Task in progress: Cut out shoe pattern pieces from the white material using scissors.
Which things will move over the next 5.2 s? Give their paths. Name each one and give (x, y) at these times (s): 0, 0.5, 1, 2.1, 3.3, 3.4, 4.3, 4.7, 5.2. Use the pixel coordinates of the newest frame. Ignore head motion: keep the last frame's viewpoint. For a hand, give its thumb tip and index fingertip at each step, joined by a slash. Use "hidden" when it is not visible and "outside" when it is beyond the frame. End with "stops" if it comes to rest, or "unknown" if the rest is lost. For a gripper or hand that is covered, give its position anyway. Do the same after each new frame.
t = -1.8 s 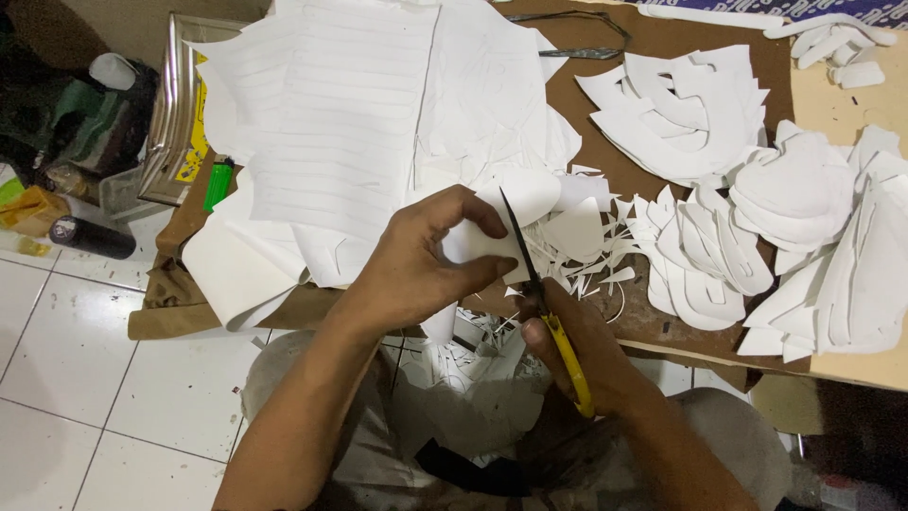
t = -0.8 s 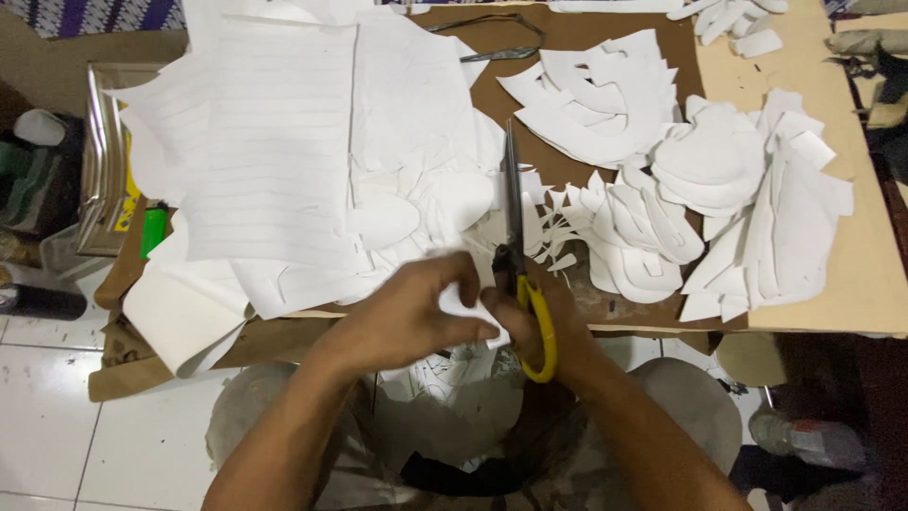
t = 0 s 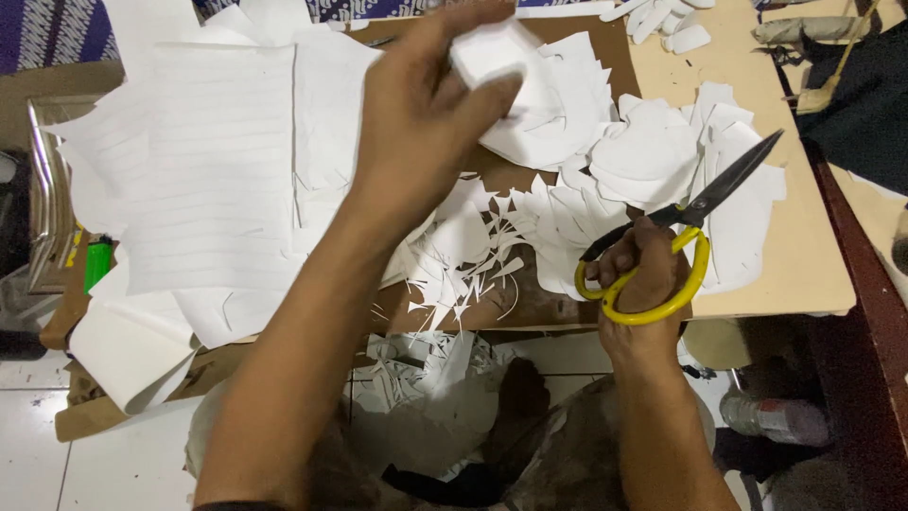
yellow-handled scissors: (684, 224) (625, 220) (559, 217) (592, 228) (564, 224) (568, 223) (485, 230) (483, 224) (514, 226)
U-shaped white pattern piece: (511, 88) (510, 109) stops
left hand: (524, 91)/(511, 11) (446, 229)/(446, 192) (435, 237)/(416, 198) (457, 309)/(469, 284) (359, 264)/(354, 232) (374, 310)/(380, 270) (183, 241)/(111, 245) (136, 232)/(104, 199) (310, 186)/(291, 168)
right hand: (633, 227)/(621, 221) (574, 231)/(579, 245) (513, 227)/(525, 239) (546, 236)/(556, 248) (533, 229)/(526, 261) (526, 237)/(536, 246) (459, 250)/(455, 272) (451, 245)/(459, 253) (480, 245)/(489, 251)

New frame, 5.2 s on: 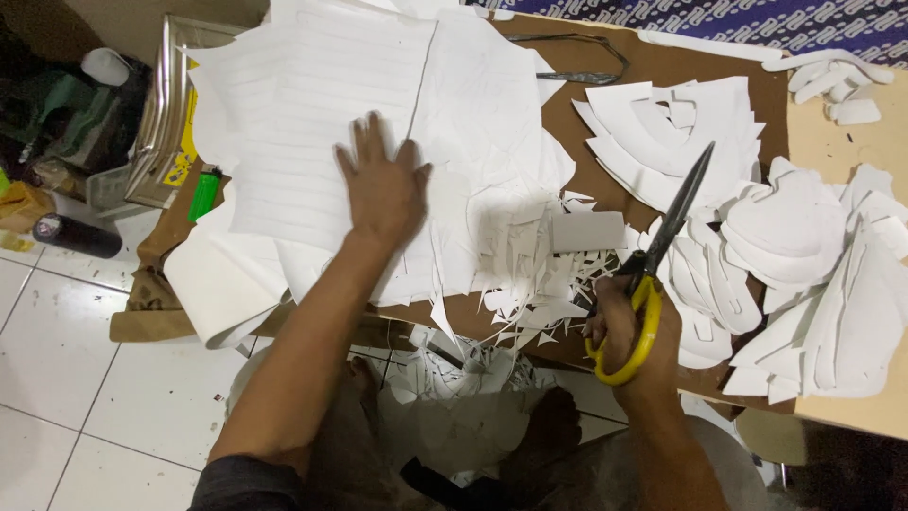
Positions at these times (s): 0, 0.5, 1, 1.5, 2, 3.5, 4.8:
yellow-handled scissors: (647, 270) (652, 271) (638, 273) (618, 264) (612, 258) (607, 266) (621, 265)
white lined rectangular sheet: (329, 131) (300, 106) (394, 162) (403, 158) stops
large white lined sheet with jagged edge: (224, 99) (224, 99) (224, 99) (224, 99) (287, 108) (285, 111) (422, 180)
left hand: (425, 169)/(409, 145) (305, 115)/(311, 82) (417, 159)/(416, 171) (290, 155)/(245, 134) (266, 138)/(255, 123) (256, 56)/(277, 73) (387, 100)/(369, 86)
right hand: (604, 280)/(608, 287) (602, 285)/(603, 298) (597, 283)/(597, 303) (576, 282)/(579, 291) (571, 277)/(573, 288) (567, 283)/(571, 294) (575, 272)/(581, 294)

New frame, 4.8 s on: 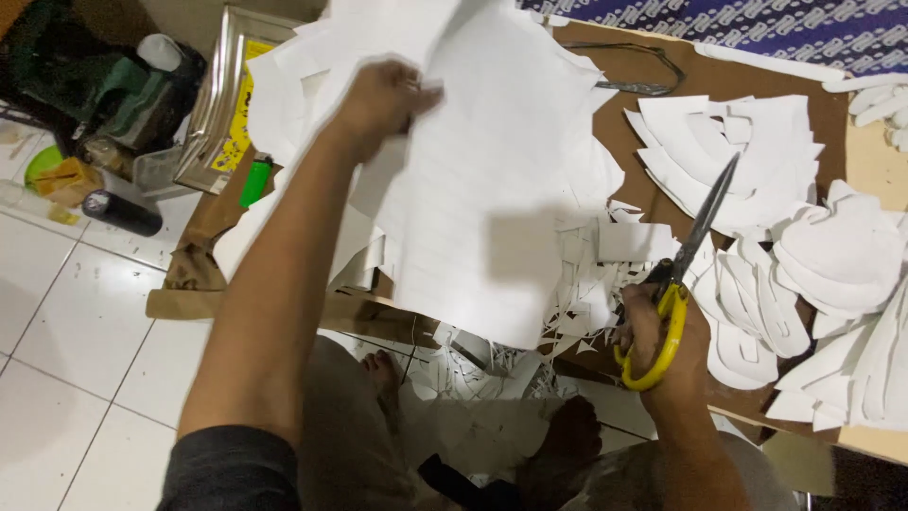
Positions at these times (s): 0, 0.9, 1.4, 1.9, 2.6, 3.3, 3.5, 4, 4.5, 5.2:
yellow-handled scissors: (674, 277) (655, 275) (659, 277) (668, 281) (665, 283) (800, 283) (870, 303) (806, 277) (594, 311) (580, 334)
large white lined sheet with jagged edge: (475, 177) (535, 130) stops
white sheet with traced arch pattern: hidden (346, 98) (334, 135) (329, 207) (414, 146) (653, 228) (649, 217) (513, 226) (507, 244) (506, 236)
left hand: (440, 95)/(421, 80) (347, 125)/(319, 132) (306, 72)/(279, 104) (373, 172)/(343, 155) (368, 55)/(368, 56) (466, 274)/(462, 245) (446, 207)/(435, 206) (446, 195)/(434, 182) (458, 204)/(489, 177) (501, 231)/(486, 138)
right hand: (625, 280)/(628, 303) (612, 291)/(615, 305) (615, 291)/(619, 303) (627, 288)/(616, 307) (622, 309)/(611, 297) (680, 257)/(719, 245) (768, 266)/(836, 243) (761, 257)/(765, 279) (575, 335)/(577, 346) (570, 367)/(542, 356)

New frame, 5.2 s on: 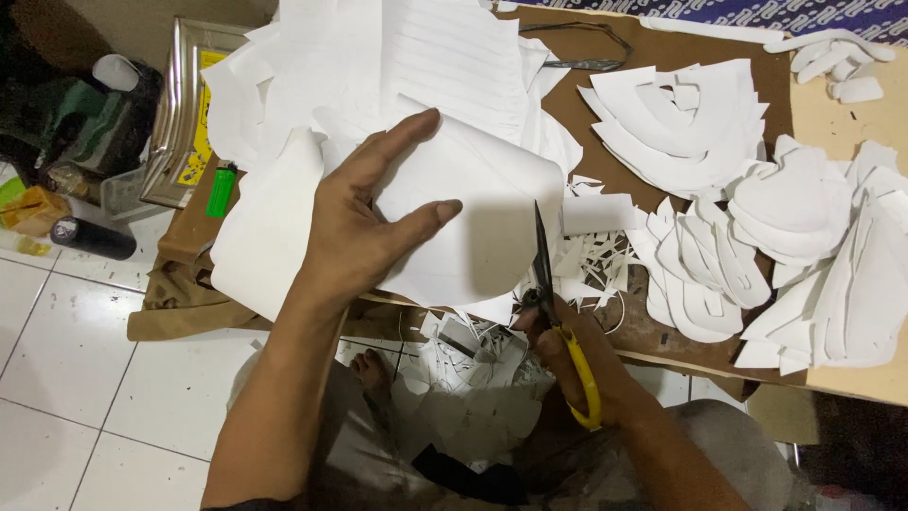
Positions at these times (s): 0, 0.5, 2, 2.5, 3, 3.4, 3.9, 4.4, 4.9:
yellow-handled scissors: (549, 305) (547, 326) (540, 329) (525, 316) (565, 291) (588, 264) (721, 242) (564, 278) (561, 281)
white sheet with traced arch pattern: (461, 213) (430, 220) (472, 254) (458, 298) (437, 242) (497, 232) (580, 220) (461, 144) (476, 149)
off-white triangular offcut: hidden hidden hidden hidden (455, 101) (414, 125) stops
left hand: (455, 208)/(430, 119) (423, 213)/(409, 131) (453, 260)/(472, 181) (469, 290)/(506, 214) (411, 180)/(379, 110) (469, 201)/(462, 177) (552, 273)/(514, 165) (517, 210)/(479, 142) (532, 226)/(494, 165)
right hand: (540, 337)/(517, 332) (534, 344)/(548, 362) (528, 351)/(561, 368) (522, 349)/(516, 323) (546, 315)/(544, 327) (545, 279)/(559, 276) (607, 237)/(650, 247) (581, 286)/(565, 280) (541, 300)/(530, 323)

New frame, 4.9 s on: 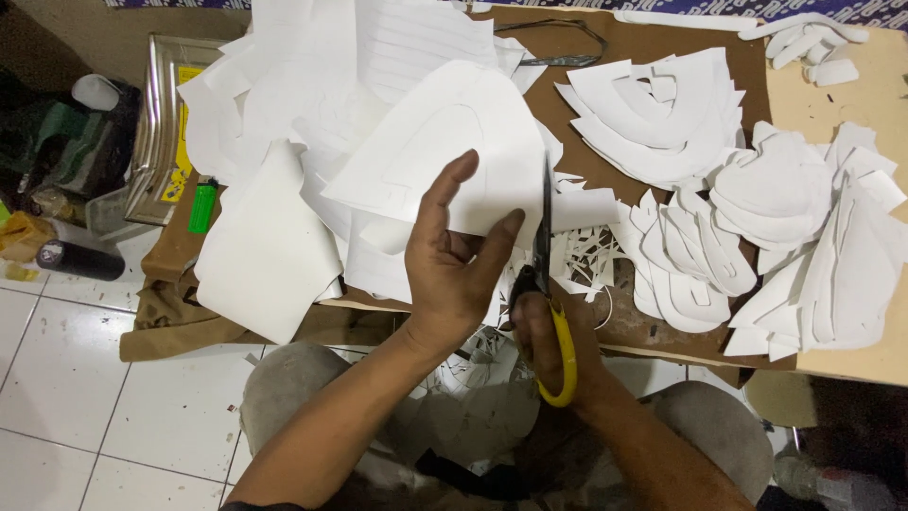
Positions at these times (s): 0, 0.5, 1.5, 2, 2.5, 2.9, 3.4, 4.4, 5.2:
yellow-handled scissors: (543, 280) (577, 269) (634, 242) (524, 284) (532, 281) (534, 281) (535, 272) (549, 278) (589, 271)
white sheet with traced arch pattern: (447, 153) (463, 160) (466, 193) (445, 174) (450, 167) (447, 156) (443, 139) (466, 145) (523, 164)
left hand: (508, 228)/(465, 168) (518, 241)/(495, 177) (513, 267)/(523, 210) (482, 206)/(464, 143) (508, 216)/(471, 143) (506, 216)/(469, 143) (509, 221)/(470, 150) (452, 203)/(427, 134) (494, 230)/(475, 160)
right hand: (523, 300)/(514, 323) (564, 271)/(551, 306) (590, 261)/(580, 289) (508, 310)/(493, 286) (518, 304)/(505, 298) (524, 302)/(514, 302) (518, 306)/(508, 301) (530, 298)/(520, 310) (552, 277)/(552, 296)

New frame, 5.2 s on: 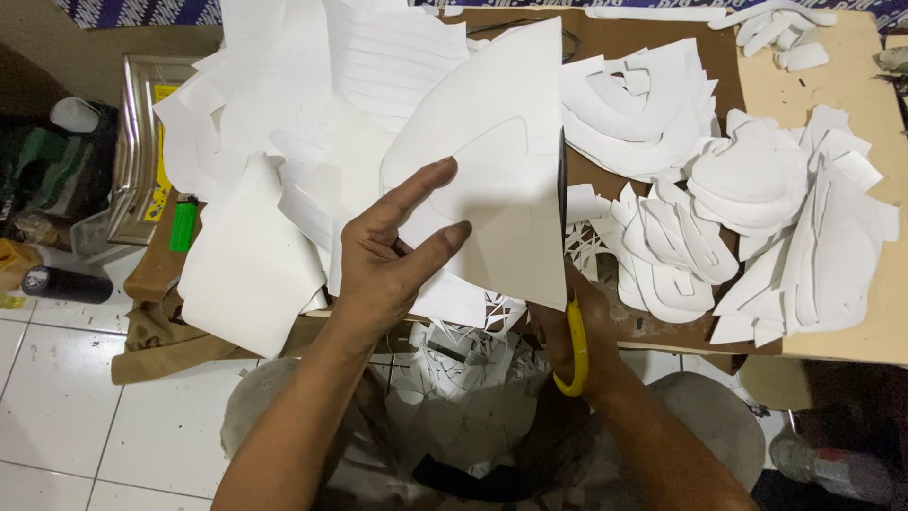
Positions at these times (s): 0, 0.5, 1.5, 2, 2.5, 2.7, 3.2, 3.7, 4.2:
yellow-handled scissors: (566, 270) (571, 271) (607, 231) (633, 231) (612, 248) (521, 298) (498, 300) (499, 297) (505, 298)
white sheet with traced arch pattern: (490, 168) (501, 183) (543, 228) (524, 260) (519, 157) (446, 116) (452, 138) stops
left hand: (465, 234)/(441, 166) (470, 246)/(453, 176) (498, 275)/(497, 211) (475, 281)/(498, 236) (470, 232)/(464, 189) (414, 205)/(383, 140) (439, 222)/(411, 163) (448, 223)/(421, 162) (443, 222)/(419, 162)
right hand: (529, 278)/(531, 296) (526, 304)/(528, 306) (538, 262)/(558, 250) (569, 257)/(592, 256) (560, 249)/(561, 252) (513, 316)/(502, 315) (486, 331)/(480, 330) (485, 337)/(484, 334) (494, 322)/(498, 336)

